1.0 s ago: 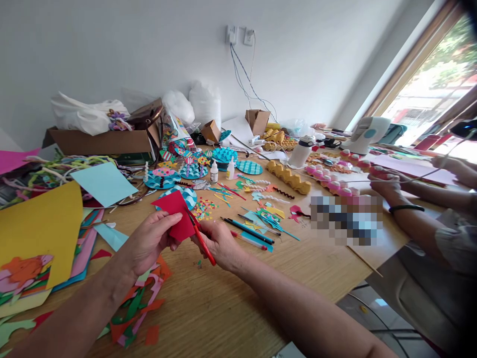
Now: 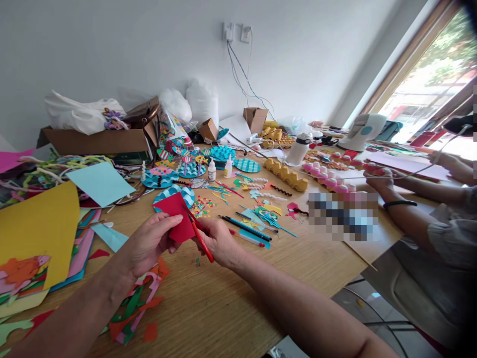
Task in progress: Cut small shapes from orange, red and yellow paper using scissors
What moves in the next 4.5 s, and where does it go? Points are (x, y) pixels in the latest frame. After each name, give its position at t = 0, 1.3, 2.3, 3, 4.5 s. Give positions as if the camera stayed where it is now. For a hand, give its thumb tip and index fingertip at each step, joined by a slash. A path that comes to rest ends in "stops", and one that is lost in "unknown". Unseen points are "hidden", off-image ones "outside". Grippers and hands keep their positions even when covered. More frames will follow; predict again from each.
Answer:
red paper sheet: (177, 216) (181, 221) (174, 217) (180, 218) (169, 208)
red-handled scissors: (198, 234) (199, 231) (199, 223) (227, 187) hidden
left hand: (188, 216)/(179, 229) (195, 222)/(185, 231) (188, 218)/(178, 226) (191, 217)/(183, 224) (183, 208)/(175, 213)
right hand: (188, 228)/(198, 241) (189, 224)/(195, 239) (188, 222)/(198, 234) (218, 189)/(230, 195) unknown

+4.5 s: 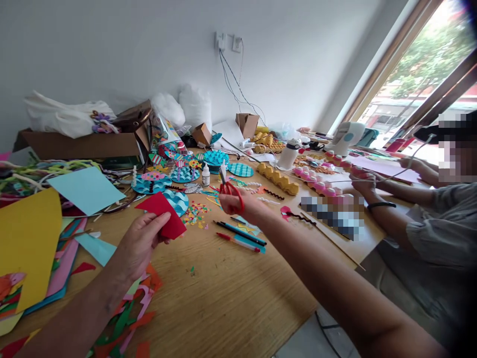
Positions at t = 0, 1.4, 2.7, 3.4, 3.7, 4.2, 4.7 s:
red paper sheet: (163, 216) (145, 199) (151, 204) (157, 207) (158, 208) (159, 213) (160, 214)
left hand: (177, 216)/(170, 221) (170, 209)/(164, 214) (173, 214)/(166, 220) (178, 219)/(168, 226) (173, 214)/(167, 222) (176, 217)/(169, 226) (177, 219)/(169, 227)

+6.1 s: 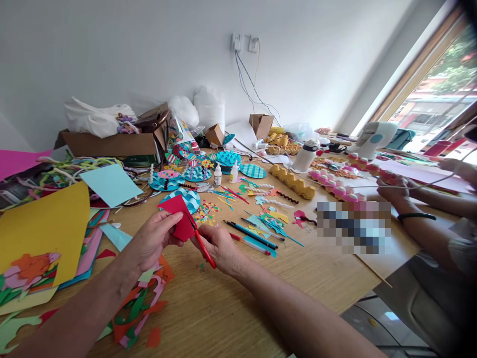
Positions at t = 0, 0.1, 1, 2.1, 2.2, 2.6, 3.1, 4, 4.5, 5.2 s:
red paper sheet: (179, 217) (179, 216) (183, 220) (187, 226) (187, 226) (188, 228) (190, 231) (178, 218) stops
red-handled scissors: (199, 238) (199, 238) (200, 239) (202, 241) (202, 241) (202, 240) (203, 240) (207, 209) (205, 209) (236, 185)
left hand: (189, 214)/(182, 224) (189, 214)/(182, 224) (192, 216)/(184, 226) (194, 220)/(191, 227) (195, 221)/(191, 227) (195, 222)/(191, 231) (197, 224)/(192, 235) (180, 213)/(176, 215) stops
right hand: (189, 235)/(202, 247) (188, 234)/(202, 247) (191, 233)/(201, 246) (192, 234)/(201, 247) (193, 234)/(202, 247) (193, 233)/(201, 246) (194, 232)/(202, 245) (208, 215)/(209, 213) (208, 214)/(208, 212) (233, 190)/(236, 186)

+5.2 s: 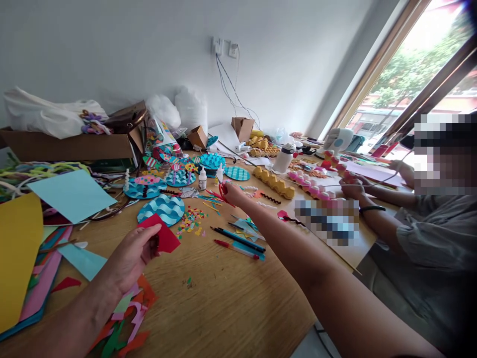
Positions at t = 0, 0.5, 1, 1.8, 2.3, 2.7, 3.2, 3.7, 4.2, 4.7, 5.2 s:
red paper sheet: (160, 233) (162, 234) (161, 231) (147, 208) (142, 204) (148, 207) (151, 210) (152, 211) (151, 211) (156, 215) (157, 215)
red-handled scissors: (222, 189) (224, 188) (191, 224) (195, 236) (186, 243) (185, 244) stops
left hand: (161, 228)/(160, 227) (165, 228)/(161, 231) (168, 224)/(165, 239) (170, 225)/(163, 231) (164, 221)/(158, 224) (167, 223)/(163, 224) (170, 225)/(170, 224) (171, 225)/(168, 226) (169, 224)/(165, 228) (175, 228)/(171, 232) (174, 230)/(170, 233)
right hand: (219, 194)/(221, 190) (221, 191)/(222, 188) (172, 249)/(186, 235) (178, 238)/(188, 246) (173, 249)/(188, 259) stops

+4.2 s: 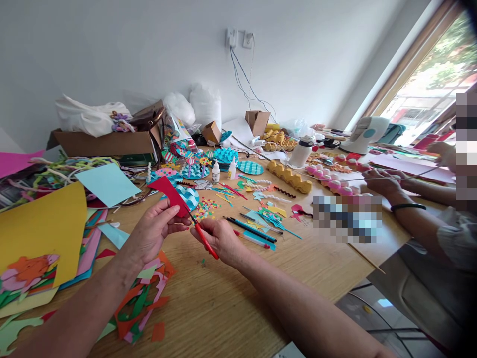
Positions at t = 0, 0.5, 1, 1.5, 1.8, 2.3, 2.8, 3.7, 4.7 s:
red paper sheet: (170, 196) (175, 199) (176, 200) (179, 203) (179, 204) (178, 207) (179, 208) (183, 211) (182, 214)
left hand: (185, 207)/(182, 211) (190, 211)/(187, 215) (190, 213)/(187, 216) (193, 216)/(187, 218) (187, 210)/(184, 214) (187, 211)/(179, 217) (188, 212)/(182, 220) (191, 214)/(184, 223) (187, 211)/(181, 218)
right hand: (186, 230)/(204, 241) (186, 229)/(202, 241) (186, 229)/(201, 242) (186, 228)/(199, 242) (186, 228)/(201, 242) (185, 231)/(199, 243) (186, 230)/(197, 243) stops

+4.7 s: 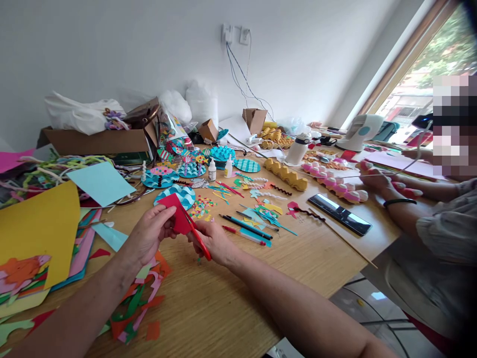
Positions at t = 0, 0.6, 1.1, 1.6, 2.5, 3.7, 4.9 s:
red paper sheet: (177, 213) (177, 215) (179, 217) (180, 218) (184, 222) stops
red-handled scissors: (195, 232) (194, 232) (195, 232) (195, 233) (196, 233) (228, 191) hidden
left hand: (181, 209)/(175, 216) (183, 213)/(176, 218) (186, 214)/(177, 220) (187, 215)/(178, 222) stops

